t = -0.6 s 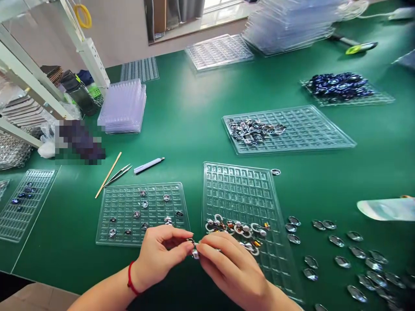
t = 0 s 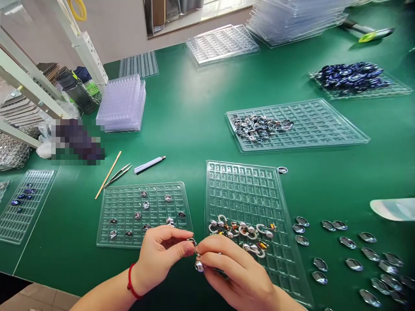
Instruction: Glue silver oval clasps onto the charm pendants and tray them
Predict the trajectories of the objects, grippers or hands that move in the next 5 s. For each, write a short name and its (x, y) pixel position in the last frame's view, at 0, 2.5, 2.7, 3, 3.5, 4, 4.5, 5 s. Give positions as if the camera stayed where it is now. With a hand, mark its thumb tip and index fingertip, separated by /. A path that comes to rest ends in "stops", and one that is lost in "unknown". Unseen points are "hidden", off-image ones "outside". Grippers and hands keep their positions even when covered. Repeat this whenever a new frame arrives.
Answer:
silver charm pendant with ring and bead: (198, 262) outside outside outside outside outside outside hidden
left hand: (196, 246)/(194, 238) outside outside outside outside outside unknown
right hand: (207, 260)/(199, 266) outside outside outside outside outside outside outside

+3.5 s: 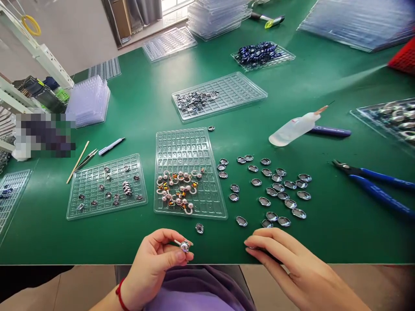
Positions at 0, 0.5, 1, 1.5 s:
silver charm pendant with ring and bead: (184, 247) (185, 247) (200, 273) hidden
silver oval clasp: (250, 247) (241, 232) stops
right hand: (256, 248)/(247, 247) (240, 260)/(224, 250) (212, 270)/(207, 270) (252, 237)/(247, 227)

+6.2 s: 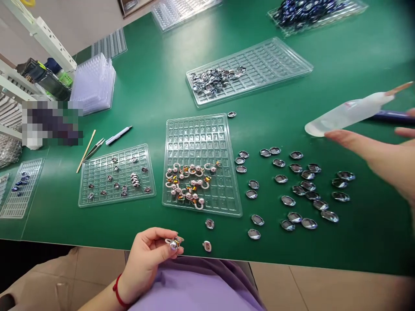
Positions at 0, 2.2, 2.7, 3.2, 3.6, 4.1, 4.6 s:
silver charm pendant with ring and bead: (174, 244) (177, 241) (176, 240) (172, 239) (171, 237) (181, 250) (185, 260)
silver oval clasp: (207, 246) (207, 246) (207, 246) (207, 246) (207, 246) (202, 252) (188, 251)
translucent needle-tip glue bottle: (347, 114) hidden hidden (335, 98) (325, 108) stops
left hand: (177, 246)/(174, 236) (181, 245)/(179, 235) (180, 243)/(178, 235) (174, 238)/(172, 233) (173, 238)/(171, 231) (182, 249)/(183, 242) (183, 254)/(190, 250)

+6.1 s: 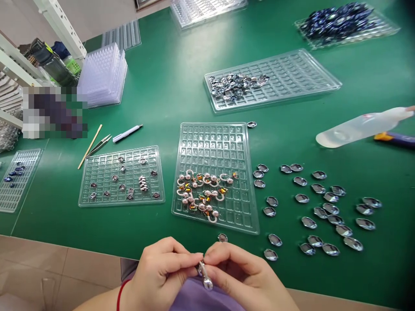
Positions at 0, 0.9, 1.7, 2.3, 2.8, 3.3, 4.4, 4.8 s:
silver charm pendant with ring and bead: (205, 276) (210, 274) (201, 297) (196, 284) stops
silver oval clasp: (202, 259) (203, 259) (204, 286) (194, 271) stops
left hand: (194, 266)/(211, 257) (205, 281)/(207, 241) (212, 295)/(201, 300) (199, 277)/(203, 285) (197, 269)/(201, 277) (197, 271)/(201, 277) (196, 271)/(202, 279) (195, 273)/(202, 275)
right hand: (201, 266)/(207, 273) (203, 258)/(193, 267) (208, 292)/(199, 289) (210, 273)/(209, 283) (211, 267)/(214, 291) (212, 268)/(211, 285) (211, 272)/(212, 287) (209, 272)/(212, 285)

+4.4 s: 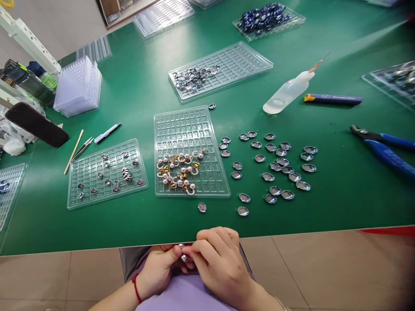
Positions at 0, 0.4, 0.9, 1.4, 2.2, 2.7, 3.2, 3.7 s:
silver charm pendant with ring and bead: (184, 256) (184, 256) (184, 256) (186, 255) (185, 256) (187, 270) (190, 265) (189, 259)
silver oval clasp: (181, 246) (181, 247) (183, 246) (183, 246) (183, 247) (184, 258) (187, 254) (185, 245)
left hand: (182, 245)/(191, 255) (182, 247)/(191, 251) (182, 248)/(190, 251) (183, 247)/(191, 250) (185, 246)/(188, 253) (187, 260)/(194, 269) (196, 264)/(197, 249) (190, 250)/(194, 237)
right hand: (194, 242)/(197, 256) (192, 243)/(197, 255) (193, 247)/(191, 250) (195, 247)/(190, 251) (195, 241)/(196, 259) (194, 253)/(187, 252) (209, 258)/(202, 271) (204, 252)/(206, 271)

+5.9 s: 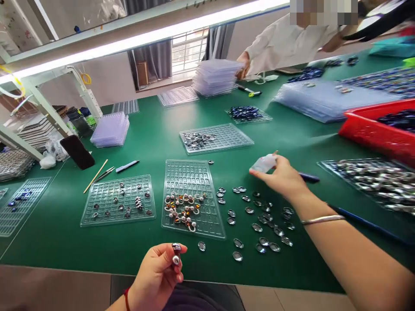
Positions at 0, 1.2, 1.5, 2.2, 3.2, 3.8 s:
silver charm pendant with ring and bead: (176, 257) (181, 260) (181, 260) (182, 262) (181, 265) (186, 282)
silver oval clasp: (176, 247) (180, 250) (181, 251) (181, 252) (180, 255) (185, 268)
translucent needle-tip glue bottle: (263, 164) (233, 259) (230, 257) (228, 256) (250, 162) (244, 165)
left hand: (177, 249)/(183, 250) (181, 247)/(187, 256) (182, 247)/(188, 256) (181, 247)/(188, 256) (181, 254)/(188, 260) (189, 268)/(197, 279)
right hand: (260, 156)/(263, 161) (226, 263)/(223, 250) (224, 263)/(222, 250) (223, 263)/(222, 250) (240, 159)/(255, 156) (193, 272)/(173, 258)

